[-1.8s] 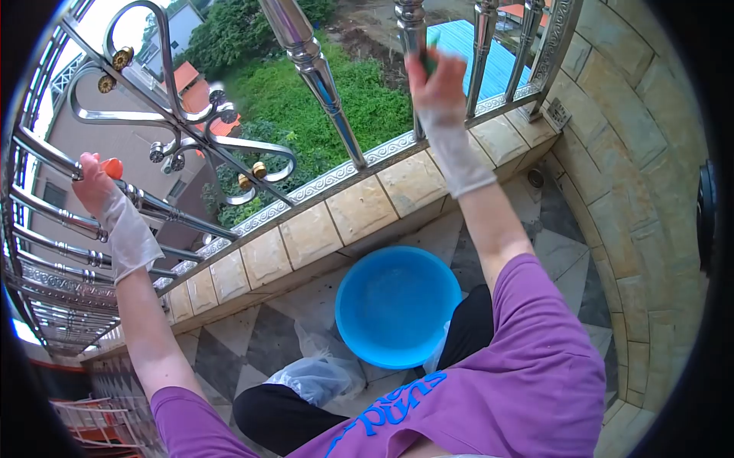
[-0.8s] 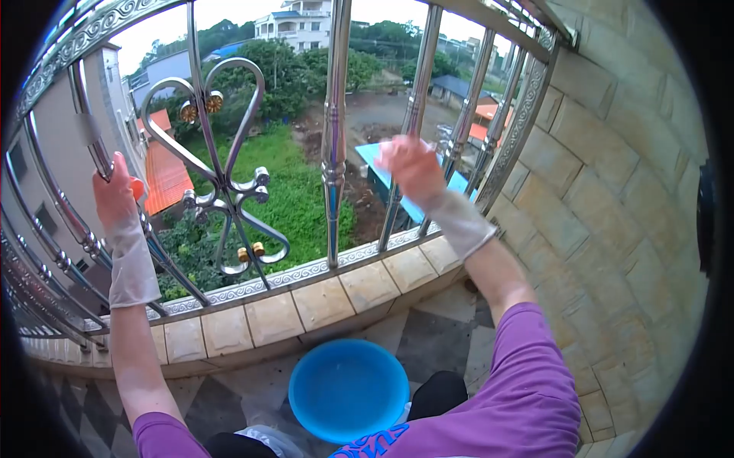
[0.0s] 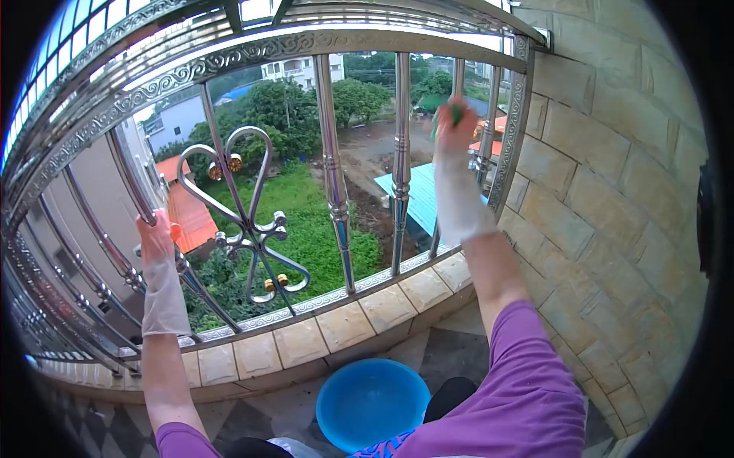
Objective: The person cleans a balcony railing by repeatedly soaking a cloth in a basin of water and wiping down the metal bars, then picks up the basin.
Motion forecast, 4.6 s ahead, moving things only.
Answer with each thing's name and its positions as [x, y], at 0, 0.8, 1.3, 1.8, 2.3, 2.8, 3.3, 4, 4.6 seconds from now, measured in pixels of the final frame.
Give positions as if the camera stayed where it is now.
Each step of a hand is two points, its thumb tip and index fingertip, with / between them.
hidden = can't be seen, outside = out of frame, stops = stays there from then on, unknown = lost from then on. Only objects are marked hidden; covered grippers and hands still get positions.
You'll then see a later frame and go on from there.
blue plastic basin: [374, 405] [374, 405] [374, 405] [426, 376] [445, 362] stops
green cloth: [451, 116] [405, 147] [386, 417] [443, 392] [451, 385] [448, 372] [446, 383] [462, 358] [445, 350]
left hand: [159, 209]/[163, 227] [181, 199]/[168, 189] [342, 113]/[328, 106] [337, 128]/[325, 119] [324, 123]/[317, 116] [336, 123]/[336, 128] [337, 123]/[338, 129] [323, 133]/[326, 139] [318, 134]/[315, 136]
right hand: [437, 110]/[448, 105] [406, 151]/[414, 145] [388, 402]/[387, 400] [442, 357]/[439, 350] [452, 372]/[457, 366] [451, 370]/[454, 368] [446, 376]/[447, 370] [462, 346]/[463, 348] [451, 357]/[457, 356]

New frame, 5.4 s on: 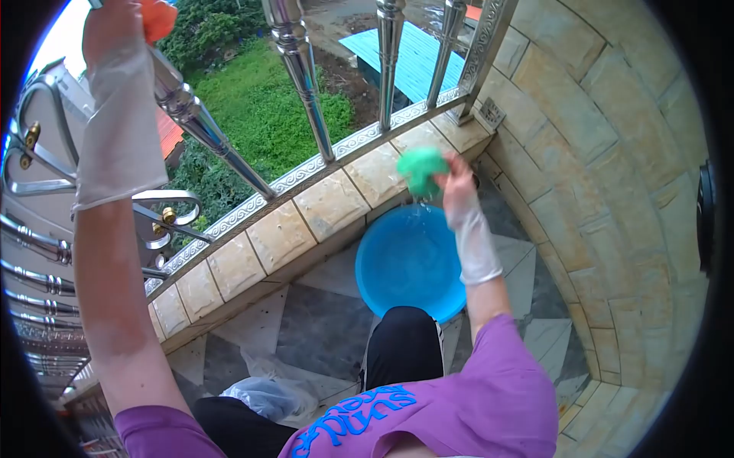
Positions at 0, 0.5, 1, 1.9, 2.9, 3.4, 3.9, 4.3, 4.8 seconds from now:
green cloth: [422, 171] [385, 2] [380, 128] [347, 157] [438, 252] [476, 182] [527, 42] outside [489, 79]
left hand: outside outside/[137, 4] outside outside outside outside outside [139, 7]/[142, 11] outside/[136, 1]
right hand: [433, 166]/[430, 154] outside [417, 116]/[409, 117] [336, 159]/[354, 150] [433, 247]/[433, 236] [427, 284]/[420, 271] [526, 37]/[514, 31] outside [466, 65]/[467, 62]

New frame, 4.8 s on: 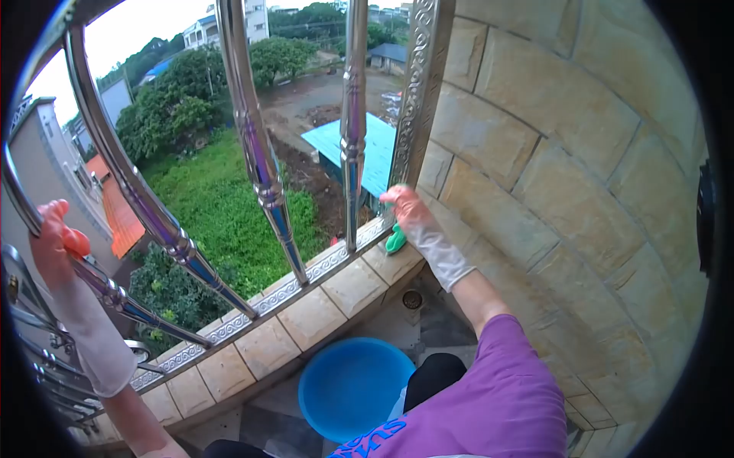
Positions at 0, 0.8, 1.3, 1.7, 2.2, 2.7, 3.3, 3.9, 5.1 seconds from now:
green cloth: [396, 239] [396, 239] [386, 210] [359, 351] [383, 328] [402, 245] [389, 314] [373, 376] [426, 227]
square metal drain grate: [424, 233] [424, 233] [424, 233] [424, 233] [424, 233] [431, 232] [423, 267] [413, 303] [413, 303]
left hand: [51, 205]/[57, 206] [53, 209]/[60, 205] [53, 201]/[61, 206] [60, 222]/[69, 213] [76, 263]/[77, 242] [89, 240]/[80, 211] [94, 244]/[91, 228] [89, 247]/[95, 240] [83, 219]/[84, 242]
right hand: [385, 201]/[385, 198] [414, 199]/[420, 194] [421, 185]/[411, 186] [366, 325]/[361, 326] [390, 319]/[395, 312] [405, 228]/[402, 229] [394, 217]/[389, 214] [375, 366]/[365, 361] [432, 232]/[429, 230]

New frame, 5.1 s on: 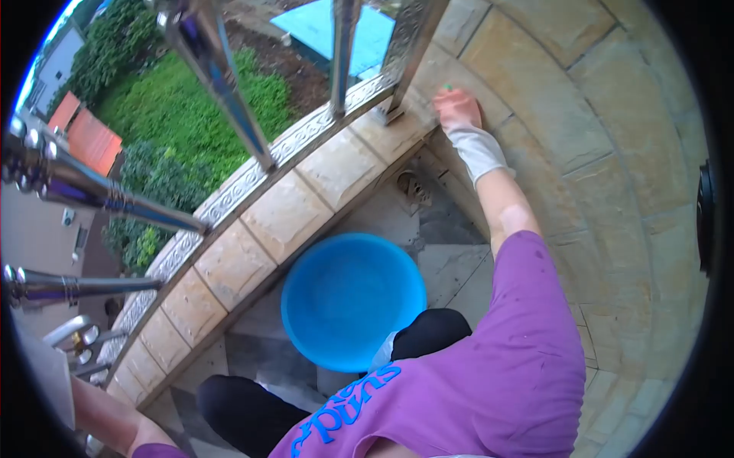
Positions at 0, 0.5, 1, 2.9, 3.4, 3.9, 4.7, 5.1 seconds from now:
green cloth: [448, 89] hidden hidden hidden hidden hidden [342, 298] [393, 283]

